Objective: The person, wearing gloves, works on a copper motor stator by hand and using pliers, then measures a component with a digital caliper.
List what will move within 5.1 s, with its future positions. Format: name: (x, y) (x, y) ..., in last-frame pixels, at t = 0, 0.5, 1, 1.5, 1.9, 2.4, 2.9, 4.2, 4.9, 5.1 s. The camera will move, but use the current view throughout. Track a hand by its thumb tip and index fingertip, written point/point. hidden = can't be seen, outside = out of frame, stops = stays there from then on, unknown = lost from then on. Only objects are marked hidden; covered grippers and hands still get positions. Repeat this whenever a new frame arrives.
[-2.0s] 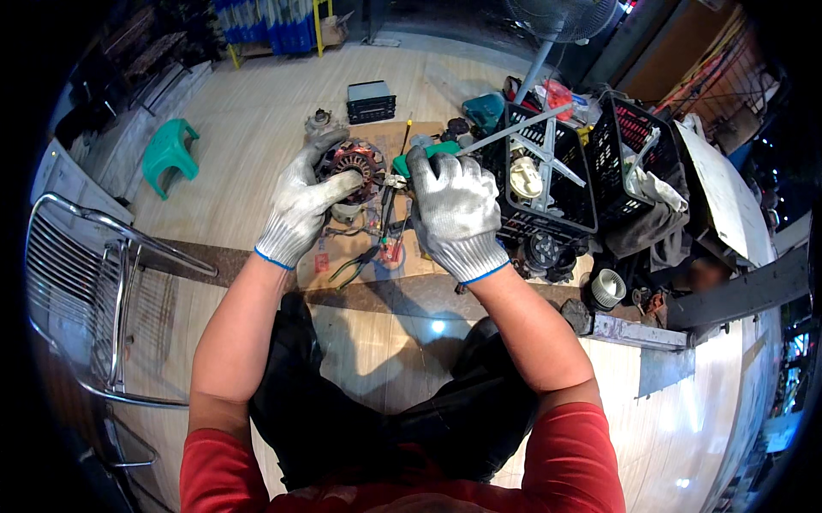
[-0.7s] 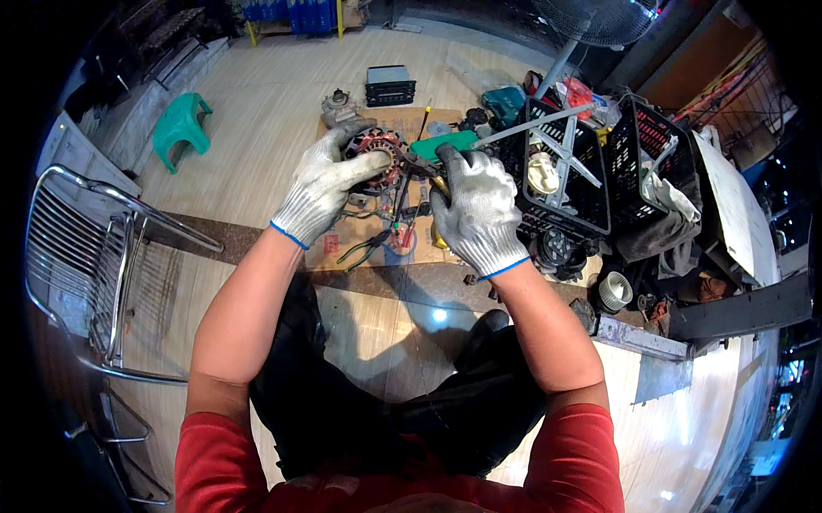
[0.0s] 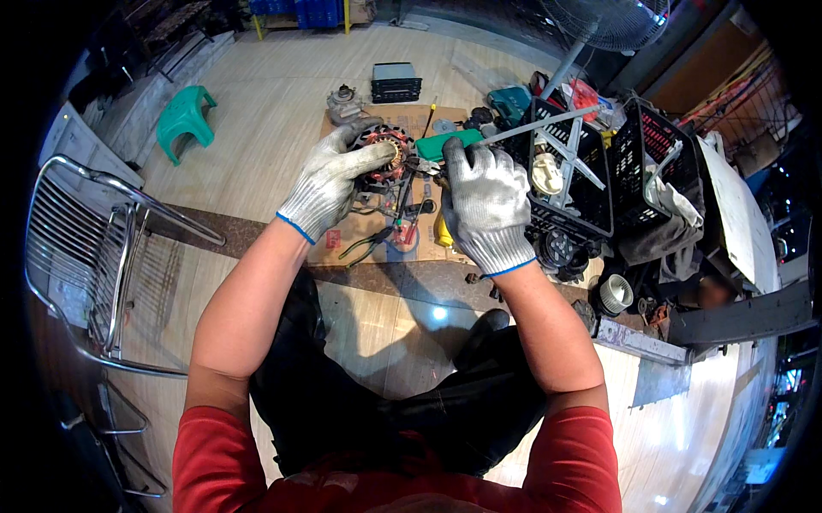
copper-wound motor stator: (384, 154) (385, 154) (389, 148) (390, 151) (389, 156) (384, 164) (368, 156) (339, 160) (400, 245) (395, 244)
yellow-handled pliers: (430, 169) (429, 170) (428, 171) (426, 172) (422, 178) (416, 182) (437, 183) hidden hidden hidden
left hand: (387, 145)/(385, 128) (395, 155)/(386, 126) (398, 164)/(383, 119) (398, 166)/(376, 121) (402, 167)/(379, 132) (402, 163)/(373, 141) (377, 150)/(360, 142) (349, 145)/(342, 141) (408, 250)/(398, 236) (403, 248)/(392, 235)
right hand: (460, 172)/(462, 146) (457, 177)/(459, 150) (449, 193)/(459, 153) (454, 190)/(460, 169) (445, 197)/(451, 192) (439, 197)/(444, 195) (448, 189)/(464, 184) (464, 241)/(469, 244) (410, 281)/(408, 281) (415, 276)/(414, 279)

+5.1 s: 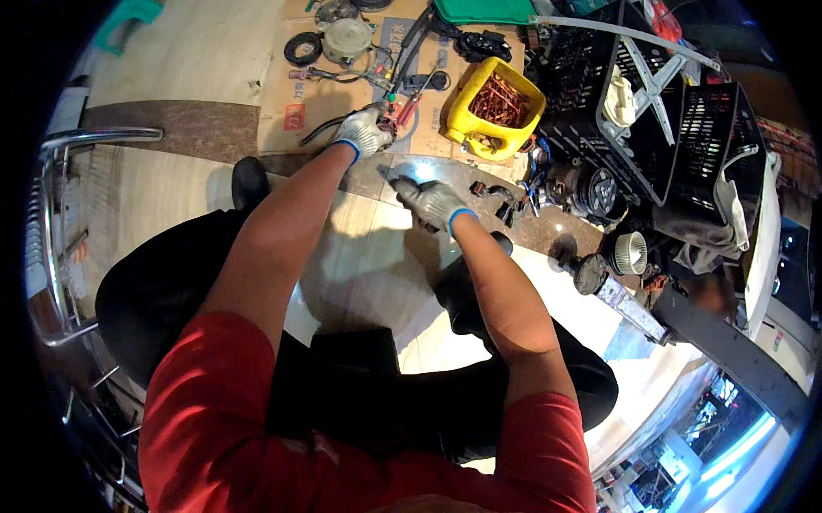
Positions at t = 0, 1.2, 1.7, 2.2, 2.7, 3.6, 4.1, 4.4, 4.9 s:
thin copper wire: hidden hidden hidden hidden (414, 409) hidden outside outside (676, 415)
right hand: (404, 182)/(403, 182) outside outside (441, 189)/(452, 181) (354, 313)/(364, 315) (357, 100)/(346, 143) (384, 121)/(372, 123) (448, 163)/(422, 149) (547, 131)/(533, 106)

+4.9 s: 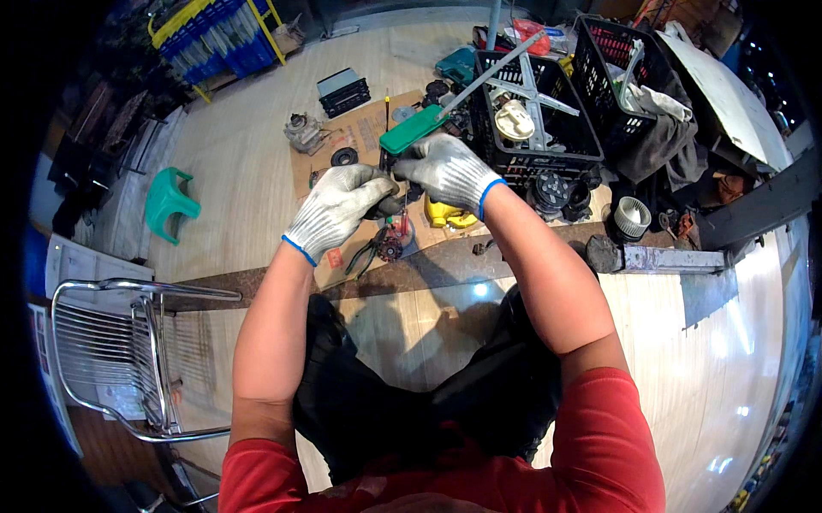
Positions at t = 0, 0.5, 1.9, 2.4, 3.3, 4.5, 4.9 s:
thin copper wire: (396, 183) (373, 156) (363, 188) (378, 175) (355, 170) (385, 179) (361, 172)
left hand: (389, 179)/(391, 192) (361, 159)/(367, 161) (317, 143)/(339, 140) (371, 176)/(370, 186) (333, 148)/(351, 141) (380, 158)/(391, 157) (332, 141)/(341, 136)
right hand: (404, 175)/(397, 171) (381, 154)/(386, 162) (382, 193)/(383, 201) (394, 175)/(387, 174) (367, 188)/(369, 182) (371, 185)/(388, 168) (378, 181)/(384, 180)

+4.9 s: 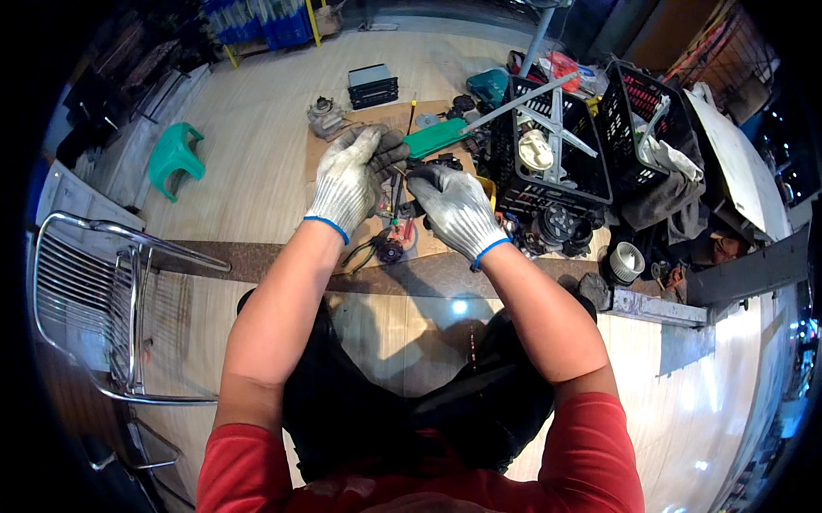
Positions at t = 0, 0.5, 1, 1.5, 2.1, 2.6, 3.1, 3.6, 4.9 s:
thin copper wire: (396, 168) (387, 168) (414, 191) (394, 172) (387, 173) (380, 183) (418, 195) (402, 176) (416, 188)
left hand: (374, 131)/(383, 129) (367, 131)/(385, 133) (408, 189)/(402, 197) (388, 149)/(402, 150) (373, 137)/(386, 135) (369, 138)/(384, 139) (409, 186)/(409, 193) (392, 152)/(403, 154) (402, 179)/(409, 185)
right hand: (412, 181)/(414, 181) (414, 199)/(408, 192) (430, 186)/(427, 182) (402, 192)/(398, 188) (396, 190)/(394, 189) (403, 204)/(402, 203) (432, 177)/(432, 179) (410, 180)/(410, 187) (426, 191)/(436, 193)

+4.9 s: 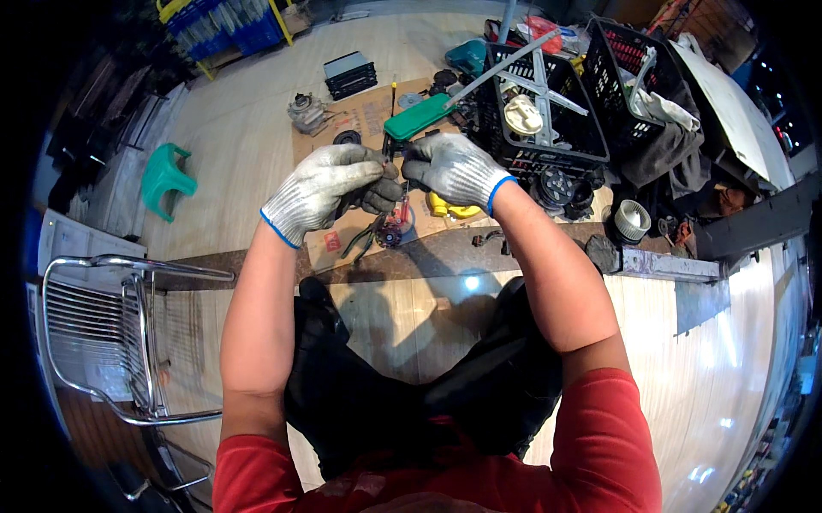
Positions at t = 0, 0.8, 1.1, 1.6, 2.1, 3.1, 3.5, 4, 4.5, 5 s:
thin copper wire: (394, 169) (368, 149) (360, 150) hidden hidden hidden hidden hidden (339, 138) (340, 146)
left hand: (376, 162)/(387, 168) (349, 131)/(372, 126) (337, 124)/(359, 117) (351, 129)/(362, 125) (350, 135)/(358, 127) (353, 139)/(361, 131) (355, 138)/(365, 132) (349, 135)/(360, 128) (306, 116)/(319, 106) (315, 116)/(331, 109)
right hand: (406, 170)/(418, 171) (380, 167)/(380, 171) (379, 178)/(376, 179) (365, 185)/(381, 176) (367, 167)/(387, 172) (367, 177)/(380, 169) (368, 183)/(381, 170) (368, 175)/(375, 167) (378, 168)/(381, 167) (378, 174)/(378, 174)

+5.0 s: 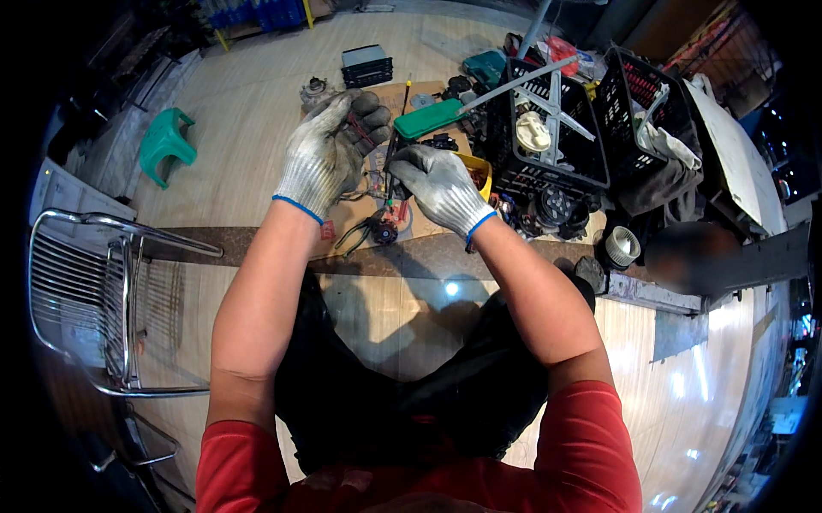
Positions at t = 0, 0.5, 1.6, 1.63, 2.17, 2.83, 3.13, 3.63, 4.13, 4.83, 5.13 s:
thin copper wire: (363, 133) (410, 169) (389, 144) (387, 143) (371, 142) (410, 163) (413, 169) (403, 145) (384, 140) (376, 152) (404, 160)
left hand: (344, 99)/(361, 95) (405, 166)/(403, 174) (377, 118)/(392, 116) (375, 117)/(391, 114) (357, 105)/(369, 100) (408, 158)/(408, 159) (409, 166)/(406, 172) (397, 141)/(398, 143) (368, 112)/(386, 109) (360, 108)/(373, 109) (385, 126)/(396, 134)
right hand: (397, 168)/(395, 168) (420, 157)/(427, 152) (397, 164)/(401, 155) (395, 166)/(399, 157) (393, 170)/(391, 170) (429, 162)/(429, 157) (439, 157)/(437, 153) (408, 179)/(406, 161) (395, 178)/(398, 163) (394, 183)/(396, 178) (415, 187)/(410, 188)

